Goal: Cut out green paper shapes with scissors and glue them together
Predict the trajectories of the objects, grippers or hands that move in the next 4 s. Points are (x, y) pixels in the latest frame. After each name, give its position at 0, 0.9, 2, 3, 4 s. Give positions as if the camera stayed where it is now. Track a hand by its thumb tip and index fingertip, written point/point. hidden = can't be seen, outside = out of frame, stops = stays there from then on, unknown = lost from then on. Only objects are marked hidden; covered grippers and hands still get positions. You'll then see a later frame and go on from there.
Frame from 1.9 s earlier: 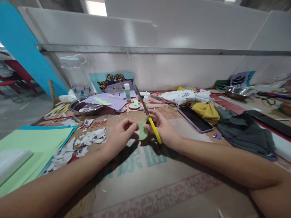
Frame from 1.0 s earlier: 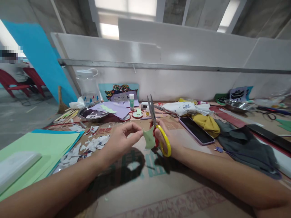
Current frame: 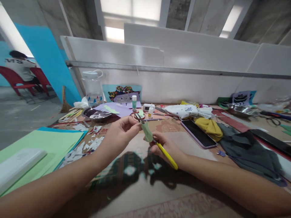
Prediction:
scissors with red and yellow handles: (154, 140) (154, 140) (157, 139) (161, 131) (165, 130)
small light green paper cutout: (147, 131) (148, 132) (148, 130) (151, 143) (149, 143)
left hand: (143, 124)/(138, 129) (141, 124)/(138, 130) (142, 124)/(139, 130) (148, 134)/(145, 140) (149, 139)/(145, 143)
right hand: (148, 150)/(145, 140) (145, 150)/(145, 141) (148, 145)/(145, 139) (150, 136)/(152, 127) (151, 134)/(154, 125)

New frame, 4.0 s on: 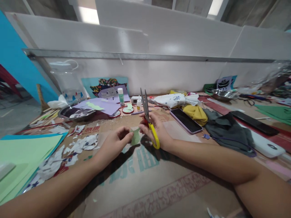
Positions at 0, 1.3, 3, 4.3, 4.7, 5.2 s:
scissors with red and yellow handles: (149, 122) (142, 121) stops
small light green paper cutout: (135, 137) (133, 139) (134, 141) (132, 143) stops
right hand: (137, 127)/(140, 118) (134, 131)/(135, 131) (134, 141)/(133, 130) (135, 133)/(137, 134) (136, 128)/(137, 131) (136, 132)/(137, 133)

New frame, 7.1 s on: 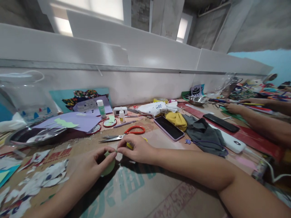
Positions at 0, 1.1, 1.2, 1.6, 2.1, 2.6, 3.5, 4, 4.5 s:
scissors with red and yellow handles: (123, 136) (123, 136) (123, 136) (123, 136) (123, 136) (125, 137) (129, 129) (126, 139) (125, 143)
small light green paper cutout: (109, 165) (109, 168) (109, 169) (109, 167) (110, 164) (109, 164) (104, 154) (107, 138) (107, 140)
left hand: (118, 153)/(116, 156) (119, 152)/(118, 158) (119, 152)/(117, 158) (119, 152)/(116, 158) (119, 153)/(116, 158) (118, 151)/(115, 152) (113, 140)/(109, 145) (113, 123)/(111, 130) (111, 126)/(109, 131)
right hand: (116, 150)/(117, 151) (116, 151)/(118, 150) (116, 151)/(117, 149) (115, 153)/(117, 153) (116, 150)/(118, 150) (130, 137)/(124, 132) (119, 134)/(121, 129) (120, 148)/(120, 141) (119, 152)/(118, 144)

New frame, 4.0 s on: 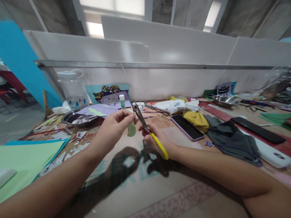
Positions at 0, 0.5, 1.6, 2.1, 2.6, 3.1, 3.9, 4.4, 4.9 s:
scissors with red and yellow handles: (148, 130) (148, 132) (148, 130) (141, 124) (139, 131) (138, 133) (138, 133) (138, 133) (140, 133)
small light green paper cutout: (131, 127) (131, 129) (132, 129) (129, 148) (130, 144) (136, 139) (135, 135) (132, 135) (130, 134)
left hand: (137, 115)/(134, 120) (135, 117)/(133, 121) (136, 116)/(133, 121) (135, 136)/(131, 138) (135, 136)/(133, 131) (139, 142)/(139, 138) (134, 134)/(131, 136) (134, 135)/(129, 138) (132, 133)/(129, 136)
right hand: (143, 136)/(140, 131) (143, 139)/(139, 134) (140, 135)/(140, 129) (141, 134)/(138, 121) (138, 133)/(137, 129) (139, 132)/(140, 134) (137, 137)/(139, 139) (139, 134)/(136, 134) (145, 138)/(140, 130)

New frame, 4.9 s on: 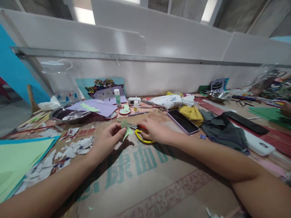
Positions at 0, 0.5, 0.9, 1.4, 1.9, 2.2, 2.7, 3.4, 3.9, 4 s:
scissors with red and yellow handles: (137, 128) (141, 115) (149, 118) (151, 119) (149, 121) (146, 123) (144, 125) stops
small light green paper cutout: (126, 130) (125, 128) (127, 127) (124, 129) (127, 101) (127, 105) (125, 105) (126, 107) stops
left hand: (129, 128)/(126, 131) (131, 131)/(129, 134) (133, 133)/(131, 136) (132, 132)/(129, 134) (136, 108)/(136, 110) (132, 108)/(129, 118) (129, 107)/(126, 112) (130, 108)/(128, 113) (129, 108)/(128, 112) (130, 108)/(129, 110)
right hand: (142, 133)/(136, 125) (137, 127)/(137, 113) (136, 134)/(141, 119) (143, 128)/(138, 122) (145, 127)/(137, 124) (143, 131)/(135, 126) (141, 132)/(135, 128) (140, 132)/(135, 128) stops

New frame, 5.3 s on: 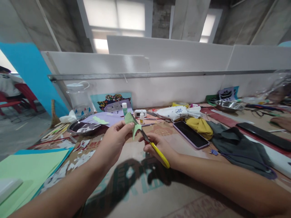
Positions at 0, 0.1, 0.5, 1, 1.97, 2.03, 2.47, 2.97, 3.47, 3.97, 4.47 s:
scissors with red and yellow handles: (148, 140) (148, 140) (149, 138) (149, 140) (148, 141) (148, 141) (148, 140) (152, 130) (156, 129) (149, 138) (147, 140)
small light green paper cutout: (132, 124) (132, 124) (131, 120) (133, 123) (131, 124) (131, 124) (131, 124) (130, 120) (139, 136) (133, 125) (132, 125)
left hand: (138, 123)/(134, 127) (138, 123)/(135, 125) (138, 122)/(133, 119) (136, 122)/(134, 122) (132, 123)/(131, 125) (132, 123)/(131, 125) (133, 123)/(132, 126) (133, 120)/(131, 121) (143, 134)/(137, 139) (136, 124)/(135, 127) (134, 124)/(128, 127)
right hand: (139, 148)/(140, 142) (139, 148)/(140, 142) (146, 143)/(140, 139) (145, 145)/(140, 141) (143, 149)/(140, 143) (142, 149)/(140, 143) (141, 149)/(140, 143) (148, 134)/(144, 133) (152, 130)/(148, 130) (145, 144)/(140, 140) (141, 147)/(138, 144)

